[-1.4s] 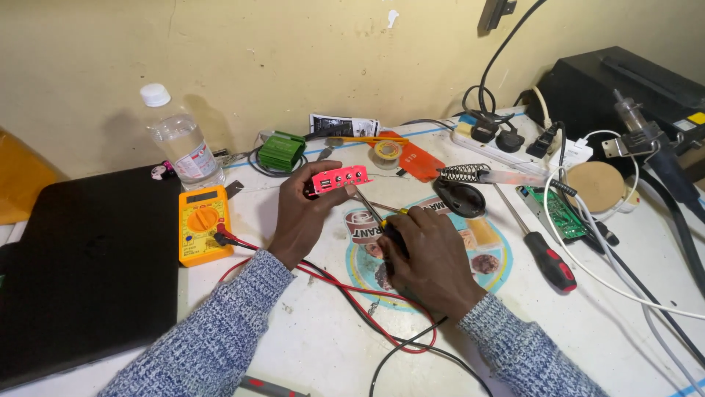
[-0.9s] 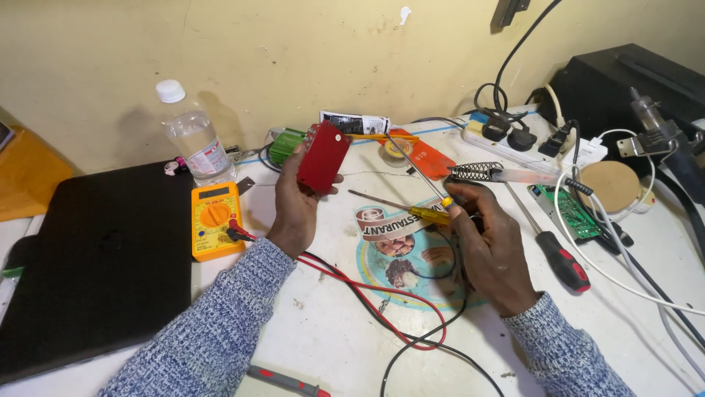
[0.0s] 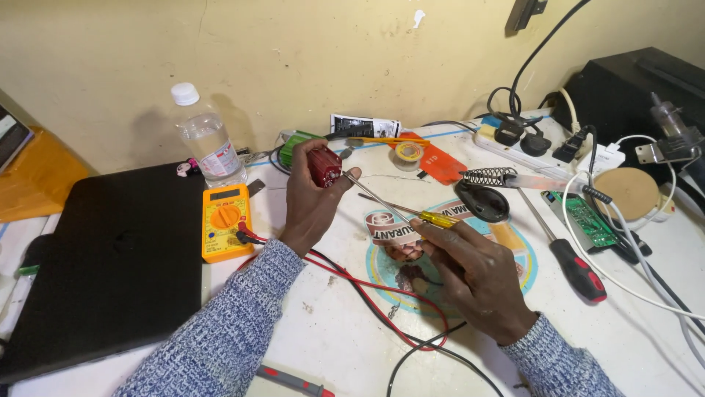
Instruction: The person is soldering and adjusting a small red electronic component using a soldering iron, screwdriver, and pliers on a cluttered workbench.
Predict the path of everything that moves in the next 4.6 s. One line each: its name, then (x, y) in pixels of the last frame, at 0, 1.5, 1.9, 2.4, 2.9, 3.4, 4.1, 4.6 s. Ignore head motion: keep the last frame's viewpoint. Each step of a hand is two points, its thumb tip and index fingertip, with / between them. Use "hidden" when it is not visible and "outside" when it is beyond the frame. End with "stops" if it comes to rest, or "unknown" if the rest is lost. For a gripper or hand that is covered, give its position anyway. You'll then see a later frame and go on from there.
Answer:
small red amplifier box: (324, 167) (324, 167) (322, 170) (323, 170) (330, 179) (352, 186) (347, 194) (346, 194)
screwdriver with dark blue and yellow handle: (413, 226) (412, 230) (413, 232) (417, 255) (419, 245) (411, 257) stops
screwdriver with translucent yellow handle: (420, 215) (420, 215) (420, 215) (420, 215) (420, 215) (429, 217) (435, 229) (422, 245)
left hand: (357, 171)/(327, 146) (354, 175)/(323, 150) (341, 190)/(319, 156) (339, 190)/(315, 154) (343, 159)/(308, 147) (354, 158)/(341, 163) (337, 153)/(343, 175) (334, 151)/(341, 175)
right hand: (435, 251)/(417, 220) (431, 256)/(412, 227) (440, 264)/(413, 227) (427, 248)/(400, 240) (422, 252)/(417, 239) (433, 229)/(436, 212) (439, 239)/(435, 221) (423, 253)/(422, 236)

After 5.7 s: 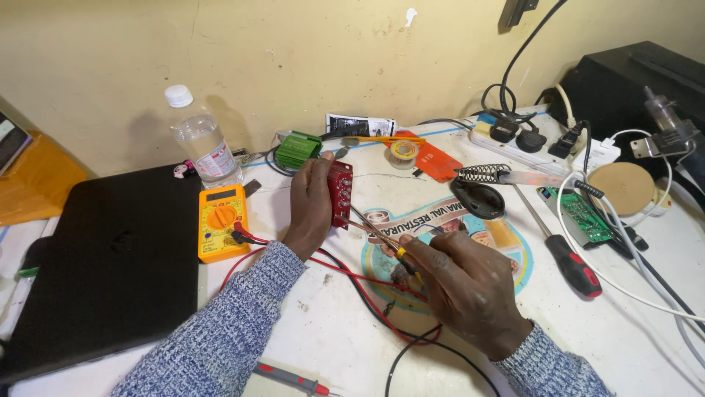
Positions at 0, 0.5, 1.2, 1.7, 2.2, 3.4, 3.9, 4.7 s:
small red amplifier box: (339, 194) (340, 195) (343, 196) (338, 195) (337, 194) (337, 197) (344, 201) (352, 206)
screwdriver with translucent yellow handle: (408, 245) (412, 245) (399, 252) (385, 257) (385, 261) (389, 252) (389, 253) (417, 234)
left hand: (328, 155)/(331, 173) (324, 160)/(329, 176) (326, 161)/(335, 174) (314, 163)/(326, 177) (310, 164)/(326, 178) (327, 155)/(319, 184) (335, 161)/(327, 192) (351, 165)/(358, 187)
right hand: (417, 255)/(408, 242) (410, 255)/(411, 240) (406, 265)/(398, 250) (394, 271)/(381, 250) (385, 255)/(364, 248) (402, 261)/(377, 230) (397, 260)/(379, 238) (424, 230)/(417, 224)

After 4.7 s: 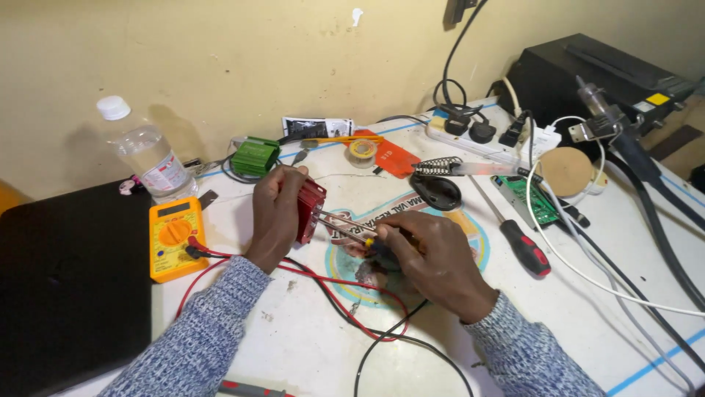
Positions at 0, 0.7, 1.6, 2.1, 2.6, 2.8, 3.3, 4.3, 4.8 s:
small red amplifier box: (310, 210) (306, 212) (309, 212) (310, 213) (311, 214) (310, 213) (311, 213) (309, 213) (352, 248)
screwdriver with translucent yellow handle: (379, 232) (385, 255) stops
left hand: (305, 168)/(314, 190) (297, 173)/(305, 188) (301, 171)/(308, 185) (301, 172)/(308, 185) (302, 174)/(309, 186) (302, 172)/(309, 185) (301, 172)/(308, 187) (300, 171)/(309, 189) (368, 225)/(373, 198)
right hand: (380, 227)/(374, 222) (485, 217)/(456, 205) (461, 215)/(455, 212) (454, 209)/(445, 204) (459, 205)/(437, 200) (466, 202)/(448, 198) (463, 203)/(454, 185) (452, 208)/(451, 198) (453, 203)/(457, 198)

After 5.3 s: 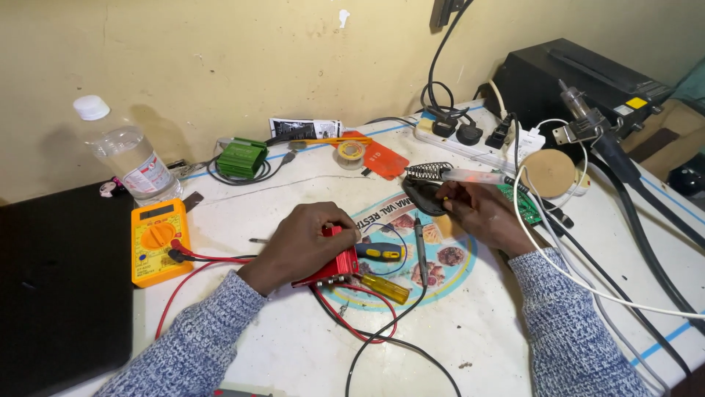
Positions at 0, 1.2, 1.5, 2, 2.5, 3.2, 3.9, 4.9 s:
small red amplifier box: (334, 258) (320, 210) (324, 214) (327, 218) (327, 221) (323, 221) (316, 213) (319, 214)
small black control knob: hidden (367, 208) (357, 224) (355, 223) (350, 225) (346, 224) (335, 208) (336, 215)
left hand: (355, 234)/(357, 233) (326, 177)/(318, 172) (332, 184)/(328, 174) (341, 192)/(334, 180) (342, 191)/(335, 182) (339, 191)/(330, 180) (328, 187)/(318, 175) (320, 184)/(322, 175)
right hand: (440, 206)/(437, 203) (372, 209)/(363, 201) (365, 221)/(360, 209) (360, 227)/(358, 216) (353, 228)/(354, 221) (352, 230)/(353, 218) (507, 184)/(502, 184) (447, 214)/(448, 222)

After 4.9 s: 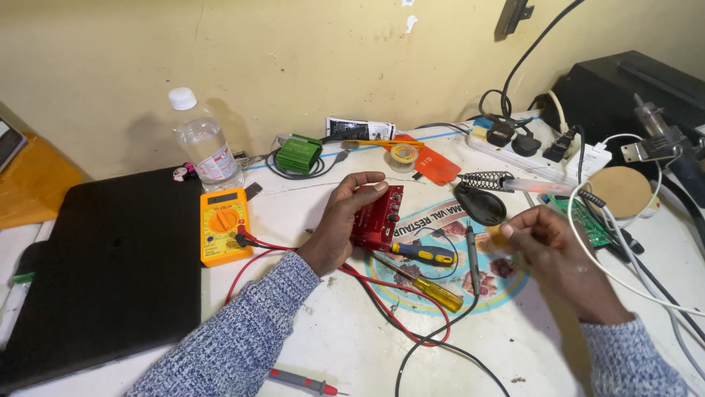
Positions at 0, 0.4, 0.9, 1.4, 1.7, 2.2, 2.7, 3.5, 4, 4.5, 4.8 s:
small red amplifier box: (377, 216) (378, 219) (378, 222) (380, 224) (400, 215) (395, 208) (400, 202) (399, 209) (401, 211) (402, 215) (403, 217)
small black control knob: (393, 218) (388, 221) hidden hidden hidden (403, 214) (405, 206) (413, 221) (415, 224) (414, 228) hidden
small black knob with yellow cap: hidden hidden hidden hidden hidden hidden (441, 214) (428, 217) (422, 217) stops
left hand: (382, 186)/(381, 178) (378, 180)/(387, 174) (377, 190)/(387, 180) (399, 204)/(398, 194) (412, 216)/(403, 186) (415, 229)/(402, 183) (422, 217)/(400, 175) (420, 225)/(393, 171) (414, 232)/(396, 173) (414, 237)/(402, 179) (416, 242)/(405, 186)
right hand: (506, 228)/(506, 236) (393, 223)/(399, 183) (380, 226)/(384, 190) (399, 210)/(405, 197) (408, 202)/(427, 196) (453, 193)/(458, 181) (443, 200)/(443, 199) (428, 221)/(433, 207) (423, 219)/(426, 211) (423, 223)/(422, 216) (425, 225)/(421, 216)

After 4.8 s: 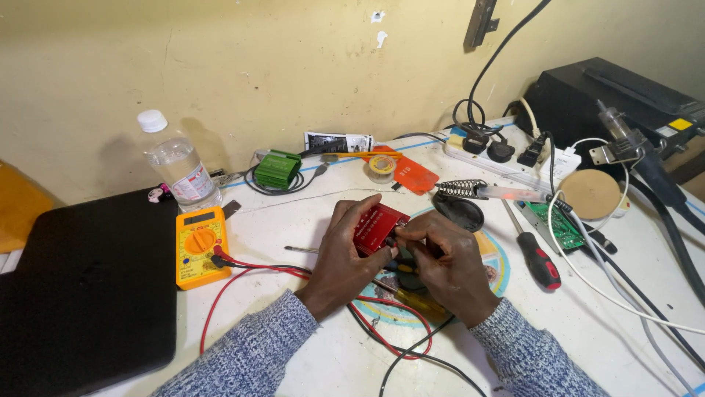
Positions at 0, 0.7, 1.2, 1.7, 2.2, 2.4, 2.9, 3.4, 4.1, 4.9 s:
small red amplifier box: (379, 228) (376, 227) (361, 220) (368, 216) (373, 222) (376, 227) (378, 234) stops
small black control knob: hidden hidden hidden (368, 222) (380, 232) (386, 238) (391, 248) (386, 246) (381, 237) (388, 241)
small black knob with yellow cap: (398, 233) hidden hidden (376, 212) (386, 224) (393, 232) (397, 241) (394, 241) (393, 231) (397, 237)
small black control knob: hidden hidden hidden (422, 216) (407, 221) (404, 223) (402, 230) (402, 229) (402, 227) (407, 235)
left hand: (393, 252)/(380, 196) (402, 243)/(385, 201) (375, 206)/(378, 194) (390, 238)/(377, 190) (401, 253)/(381, 195) (403, 257)/(385, 196) (400, 263)/(387, 202) (402, 265)/(383, 201) (389, 248)/(378, 208) (394, 258)/(395, 220)
right hand: (400, 235)/(396, 226) (396, 236)/(397, 214) (421, 224)/(420, 201) (422, 223)/(416, 204) (411, 227)/(411, 212) (409, 228)/(410, 214) (406, 228)/(405, 221) (400, 225)/(386, 205) (410, 226)/(398, 215) (394, 243)/(387, 226)

